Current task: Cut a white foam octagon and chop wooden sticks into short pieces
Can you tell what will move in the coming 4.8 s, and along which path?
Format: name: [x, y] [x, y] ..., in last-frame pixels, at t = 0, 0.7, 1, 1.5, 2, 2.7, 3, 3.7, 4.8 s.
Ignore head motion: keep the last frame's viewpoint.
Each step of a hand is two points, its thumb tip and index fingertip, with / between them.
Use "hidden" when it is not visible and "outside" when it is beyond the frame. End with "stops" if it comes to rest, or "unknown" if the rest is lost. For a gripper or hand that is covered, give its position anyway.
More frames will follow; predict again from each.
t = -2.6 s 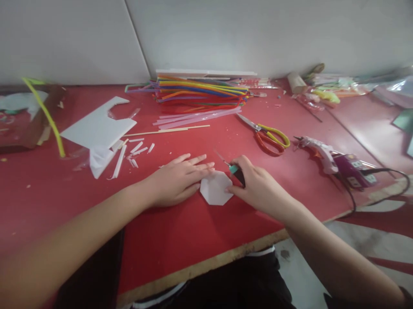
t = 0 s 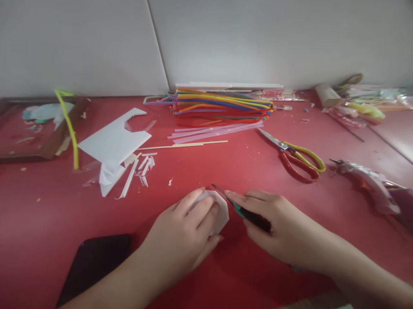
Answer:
white foam octagon: [217, 211] [219, 212] [220, 212] [221, 211] [221, 211] [221, 211] [222, 212] [220, 211] [244, 184]
black and green utility knife: [250, 216] [251, 217] [252, 218] [252, 220] [251, 223] [254, 222] [256, 225] [288, 261] [325, 206]
left hand: [217, 231]/[221, 203] [216, 227]/[220, 202] [215, 227]/[221, 202] [216, 227]/[221, 202] [216, 227]/[222, 204] [216, 227]/[222, 203] [217, 227]/[223, 203] [220, 228]/[222, 203] [247, 212]/[250, 157]
right hand: [252, 222]/[221, 195] [253, 224]/[221, 205] [255, 223]/[223, 207] [252, 223]/[222, 200] [253, 225]/[222, 200] [251, 224]/[220, 199] [249, 223]/[221, 198] [280, 256]/[243, 229] [260, 190]/[265, 182]

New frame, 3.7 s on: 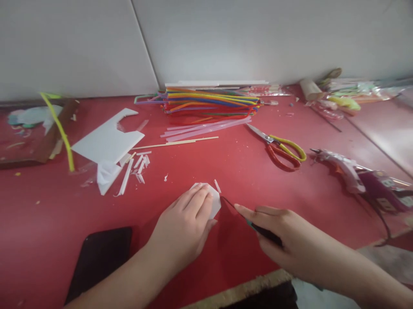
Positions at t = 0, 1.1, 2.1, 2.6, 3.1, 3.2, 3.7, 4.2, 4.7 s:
white foam octagon: [212, 201] [231, 176] [223, 169] [208, 183] [203, 179] [204, 180] [196, 178] [196, 178] [193, 181]
black and green utility knife: [263, 232] [266, 181] [260, 178] [283, 142] [296, 126] stops
thin wooden stick: [163, 145] [163, 145] [163, 145] [163, 145] [163, 145] [163, 145] [160, 146] [192, 155] [167, 203]
left hand: [212, 215]/[214, 194] [233, 198]/[230, 151] [198, 186]/[185, 160] [203, 184]/[202, 179] [198, 181]/[192, 162] [197, 182]/[193, 163] [190, 181]/[186, 162] [175, 166]/[179, 154] [171, 164]/[181, 159]
right hand: [263, 234]/[232, 214] [245, 179]/[249, 172] [239, 173]/[245, 170] [269, 138]/[266, 136] [266, 104]/[260, 103] [230, 124]/[227, 120] [187, 145]/[184, 147] [220, 182]/[214, 185] [194, 199]/[187, 172]

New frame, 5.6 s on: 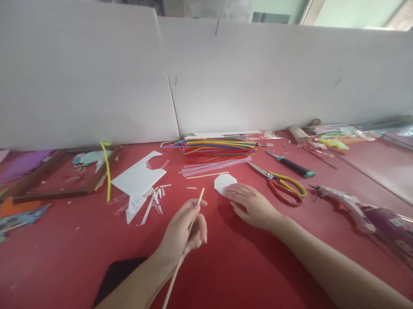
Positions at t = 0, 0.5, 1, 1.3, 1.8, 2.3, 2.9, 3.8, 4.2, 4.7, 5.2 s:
white foam octagon: [225, 185] [237, 175] stops
thin wooden stick: [184, 250] [190, 239] [194, 230] [196, 229] [208, 251] [232, 257] [205, 235] [189, 226] [196, 204] [194, 215] [199, 207]
red and yellow scissors: [277, 181] [277, 181] [275, 180] [282, 174] [234, 194] [243, 192] [243, 192] [248, 210] [245, 212] stops
left hand: [199, 204]/[205, 206] [200, 203]/[208, 207] [199, 207]/[199, 205] [200, 203]/[205, 200] [226, 219]/[229, 231] [180, 184]/[171, 178] [220, 217]/[218, 224] [196, 199]/[201, 206] [198, 199]/[198, 205] [197, 201]/[201, 204] [198, 203]/[203, 202]
right hand: [236, 203]/[223, 195] [268, 183]/[268, 180] [286, 192]/[288, 191] [283, 180]/[296, 185] [227, 215]/[230, 207] [232, 202]/[235, 202] [228, 205]/[231, 203] [248, 233]/[267, 226] [243, 235]/[263, 222] [242, 229]/[261, 219] [242, 230]/[262, 220]

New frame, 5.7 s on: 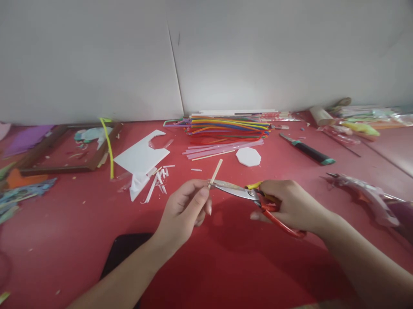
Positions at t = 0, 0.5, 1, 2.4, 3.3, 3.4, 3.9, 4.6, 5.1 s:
thin wooden stick: [208, 188] [211, 188] [212, 187] [208, 186] [221, 192] [223, 191] [223, 201] [225, 202] [228, 195]
red and yellow scissors: [259, 198] [257, 200] [255, 203] [262, 191] [248, 204] [247, 204] [244, 208] stops
left hand: [206, 188]/[211, 192] [206, 192]/[212, 192] [208, 193]/[210, 197] [207, 189]/[210, 188] [211, 200]/[218, 201] [211, 200]/[219, 199] [211, 207]/[221, 206] [212, 208]/[218, 211] [211, 205]/[222, 205]
right hand: [252, 214]/[273, 206] [249, 216]/[271, 207] [247, 219]/[266, 210] [250, 203]/[275, 201] [240, 218]/[251, 207] [239, 218]/[252, 208] [237, 218]/[242, 204] [250, 219]/[248, 212] [248, 216]/[244, 208]

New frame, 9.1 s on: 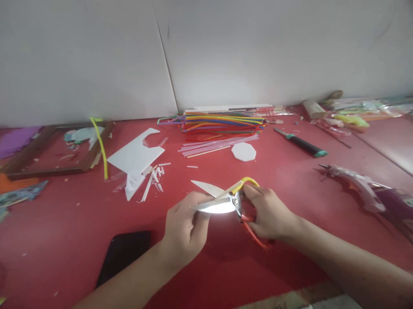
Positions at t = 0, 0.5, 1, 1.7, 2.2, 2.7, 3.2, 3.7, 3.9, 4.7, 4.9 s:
left hand: [206, 205]/[213, 208] [209, 202]/[217, 202] [208, 204]/[218, 204] [204, 206]/[217, 204] [207, 206]/[218, 203] [209, 200]/[216, 201] [210, 198]/[216, 197] [210, 201]/[218, 200] stops
right hand: [243, 214]/[244, 208] [241, 209]/[244, 202] [238, 210]/[242, 203] [239, 211]/[240, 204] [244, 214]/[245, 207] [240, 210]/[242, 201] [237, 209]/[239, 201] [240, 210]/[238, 201] stops

